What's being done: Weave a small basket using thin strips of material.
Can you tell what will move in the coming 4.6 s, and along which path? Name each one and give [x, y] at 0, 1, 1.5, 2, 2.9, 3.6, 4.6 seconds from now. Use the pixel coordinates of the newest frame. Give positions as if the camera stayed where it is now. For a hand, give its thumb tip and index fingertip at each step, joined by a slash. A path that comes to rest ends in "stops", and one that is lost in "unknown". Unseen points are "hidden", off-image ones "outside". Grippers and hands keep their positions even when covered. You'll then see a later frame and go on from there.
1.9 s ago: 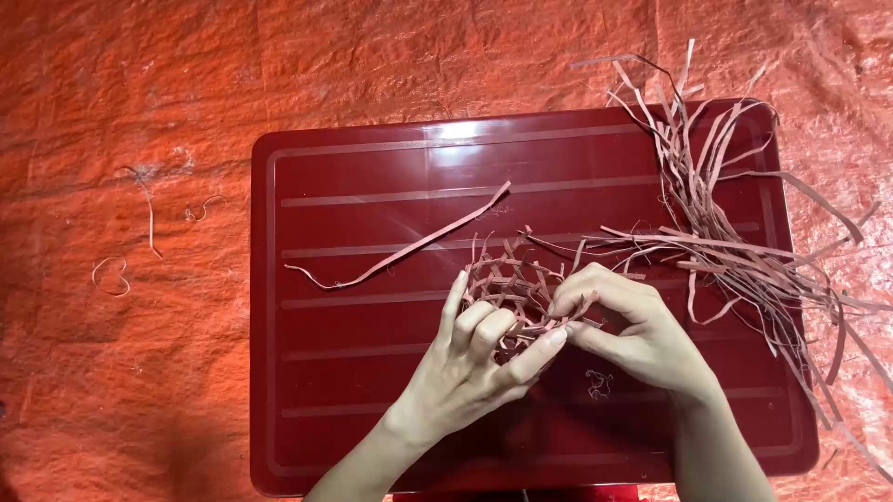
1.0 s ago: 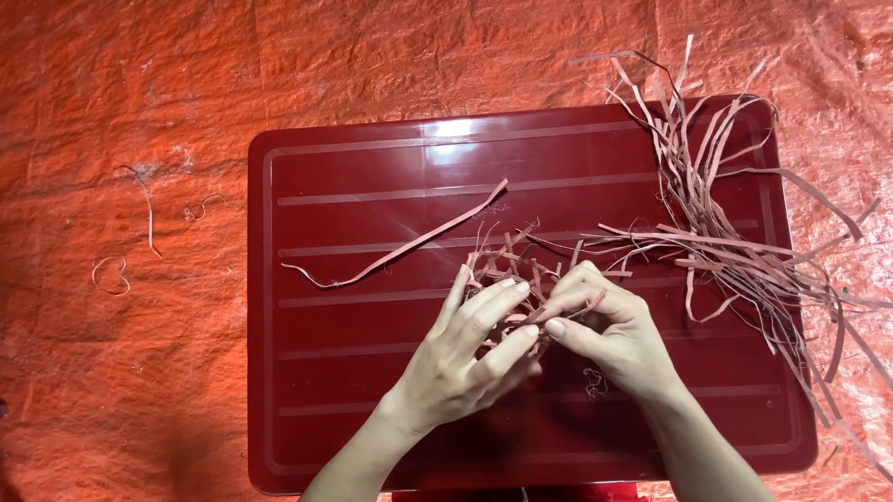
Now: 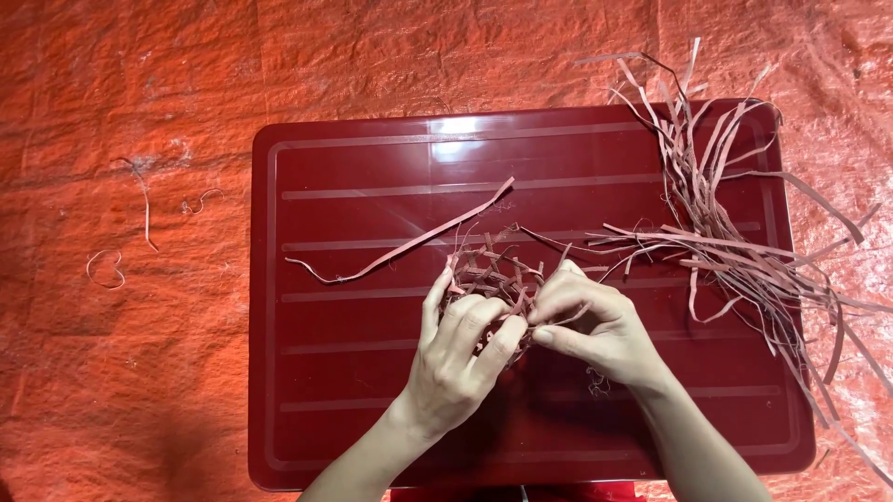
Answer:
small pink woven basket: [493, 307] [523, 341] [522, 354] [524, 352] [524, 354] [521, 357] [525, 363]
left hand: [517, 326]/[518, 322] [534, 360]/[535, 320] [509, 360]/[532, 333] [512, 367]/[537, 337] [518, 360]/[531, 348] [533, 386]/[522, 353] [536, 408]/[531, 348]
right hand: [535, 337]/[532, 322] [560, 323]/[555, 315] [553, 338]/[547, 337] [556, 339]/[549, 338] [554, 336]/[551, 339] [548, 348]/[554, 347] [550, 360]/[549, 355]

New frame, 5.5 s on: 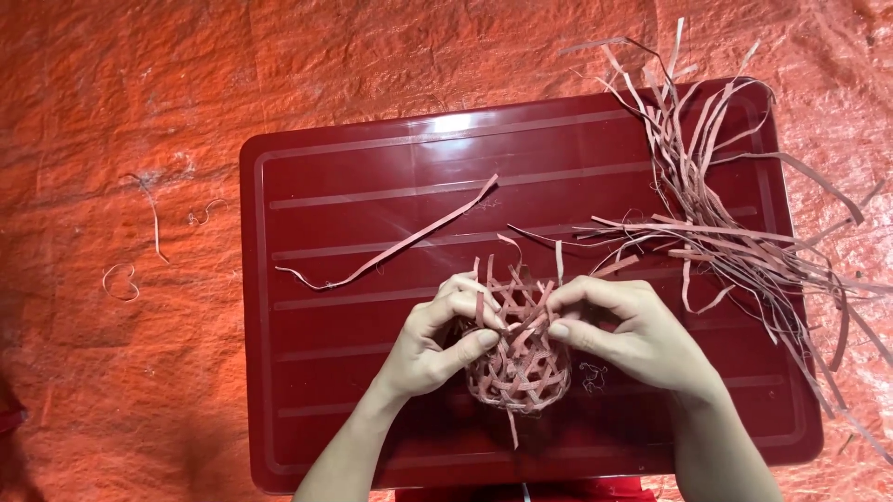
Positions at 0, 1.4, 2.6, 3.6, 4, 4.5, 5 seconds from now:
small pink woven basket: [516, 351] [509, 373] [511, 394] [514, 390] [513, 388] [513, 395] [507, 401]
left hand: [497, 337]/[495, 327] [500, 347]/[517, 332] [511, 362]/[520, 347] [519, 359]/[517, 328] [516, 348]/[513, 323] [517, 354]/[514, 331] [516, 365]/[514, 335]
right hand: [551, 324]/[540, 313] [538, 348]/[525, 325] [517, 362]/[522, 355] [529, 340]/[540, 344] [527, 321]/[536, 330] [523, 335]/[533, 336] [519, 353]/[531, 354]

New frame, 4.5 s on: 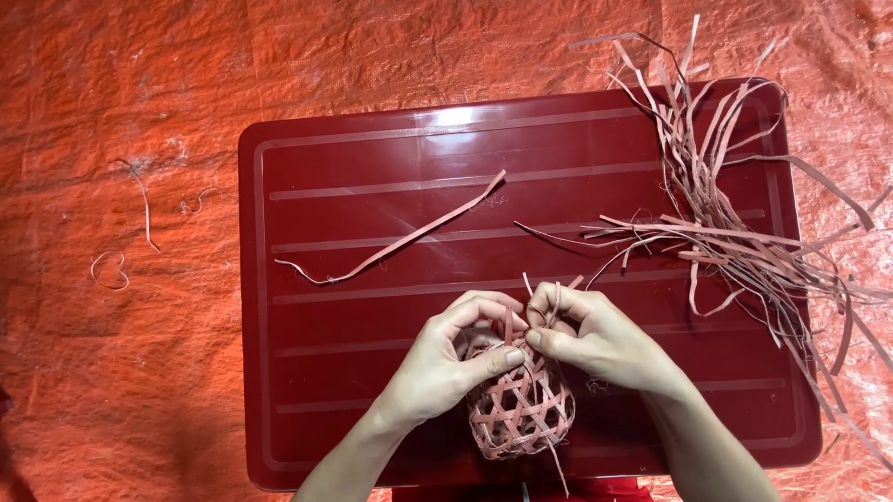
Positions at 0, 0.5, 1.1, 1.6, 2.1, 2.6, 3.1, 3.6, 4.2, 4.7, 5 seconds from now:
small pink woven basket: [518, 396] [512, 402] [505, 408] [497, 408] [495, 395] [497, 356] [501, 343] [503, 350] [511, 368] [513, 374] [513, 380]
left hand: [523, 354]/[520, 331] [522, 366]/[520, 335] [523, 376]/[517, 355] [519, 376]/[519, 354] [518, 369]/[523, 352] [484, 345]/[489, 328] [468, 327]/[468, 323] [495, 345]/[498, 308] [506, 363]/[511, 327] [501, 379]/[514, 325] [496, 382]/[508, 323]
right hand: [527, 335]/[538, 335] [524, 353]/[536, 354] [527, 353]/[538, 358] [524, 358]/[524, 358] [524, 364]/[534, 359] [569, 342]/[539, 287] [526, 363]/[523, 283] [521, 356]/[510, 297] [527, 336]/[512, 325] [546, 345]/[526, 321] [552, 331]/[555, 238]

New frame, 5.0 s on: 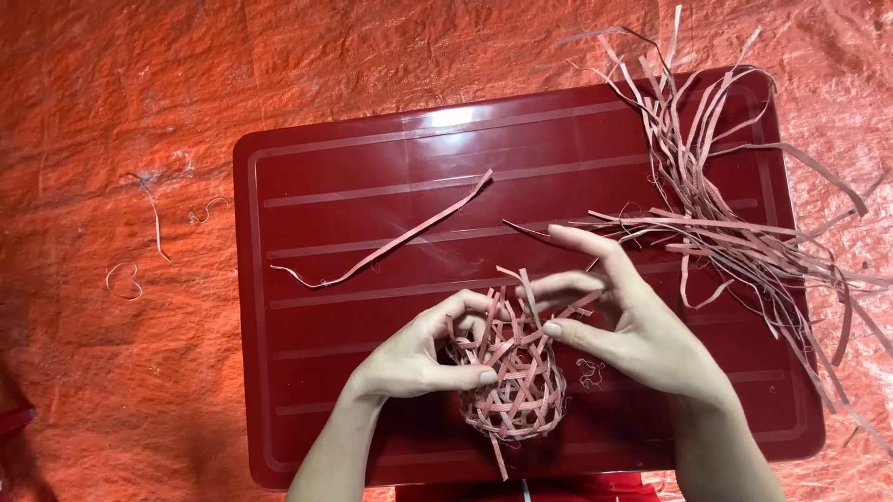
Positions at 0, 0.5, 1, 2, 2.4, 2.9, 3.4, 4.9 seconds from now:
left hand: [495, 379]/[506, 320] [494, 367]/[499, 329] [498, 392]/[503, 326] [496, 390]/[503, 332] [488, 381]/[498, 325] [495, 379]/[498, 337] [499, 381]/[498, 338] [514, 366]/[517, 331]
right hand: [548, 327]/[549, 234] [529, 358]/[504, 351] [515, 370]/[518, 365] [516, 378]/[509, 368] [536, 334]/[519, 304] [527, 344]/[535, 353] [524, 355]/[528, 350] [566, 303]/[549, 258]

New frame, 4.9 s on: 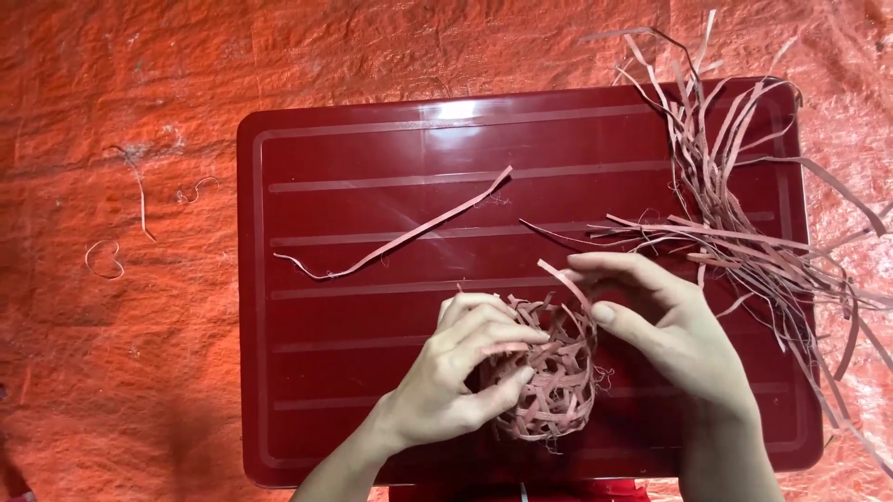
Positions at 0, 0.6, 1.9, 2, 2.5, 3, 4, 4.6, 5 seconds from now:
small pink woven basket: [540, 371] [526, 370] [504, 386] [499, 385] [501, 391] [499, 398] [506, 401] [505, 375] [508, 379]
left hand: [534, 371]/[541, 336] [528, 362]/[530, 337] [529, 376]/[524, 356] [525, 369]/[523, 349] [525, 365]/[521, 352] [519, 359]/[514, 360] [524, 355]/[514, 372] [515, 343]/[497, 357] [523, 359]/[513, 360]
right hand: [589, 309]/[573, 262] [569, 317]/[564, 308] [544, 358]/[549, 348] [532, 369]/[531, 354] [538, 375]/[530, 375] [529, 374]/[539, 380] [527, 374]/[540, 368] [543, 354]/[533, 330] [532, 376]/[521, 362]

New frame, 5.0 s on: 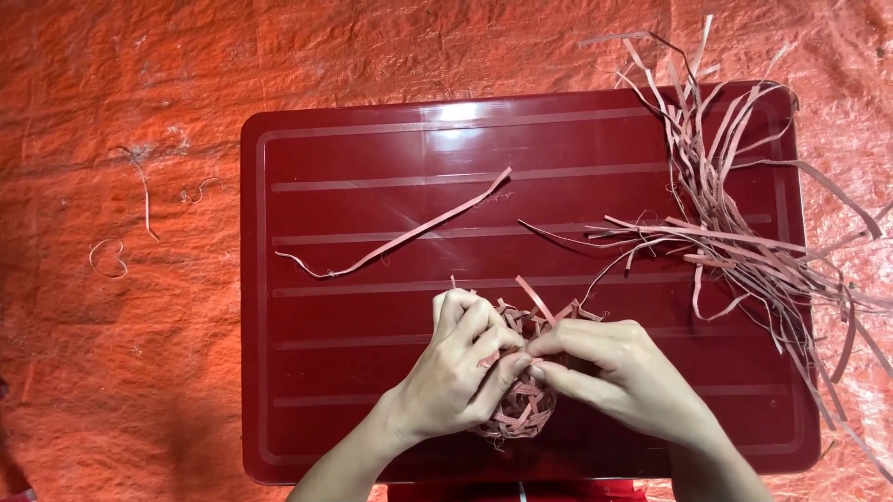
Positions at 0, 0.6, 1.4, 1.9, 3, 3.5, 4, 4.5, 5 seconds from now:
small pink woven basket: [512, 376] [520, 364] [516, 342] [513, 357] [508, 378] [507, 381] stops
left hand: [527, 357]/[516, 358] [495, 359]/[499, 360] [512, 340]/[512, 344] [534, 399]/[531, 355] [512, 386]/[531, 371] [516, 384]/[534, 367] [515, 382]/[528, 372] [521, 390]/[527, 385] [518, 384]/[529, 372]
right hand: [536, 373]/[524, 360] [600, 322]/[595, 290] [592, 319]/[589, 301] [563, 345]/[554, 321] [557, 383]/[551, 361] [545, 362]/[541, 352] [600, 416]/[538, 425] [602, 340]/[539, 396] [561, 423]/[571, 421]

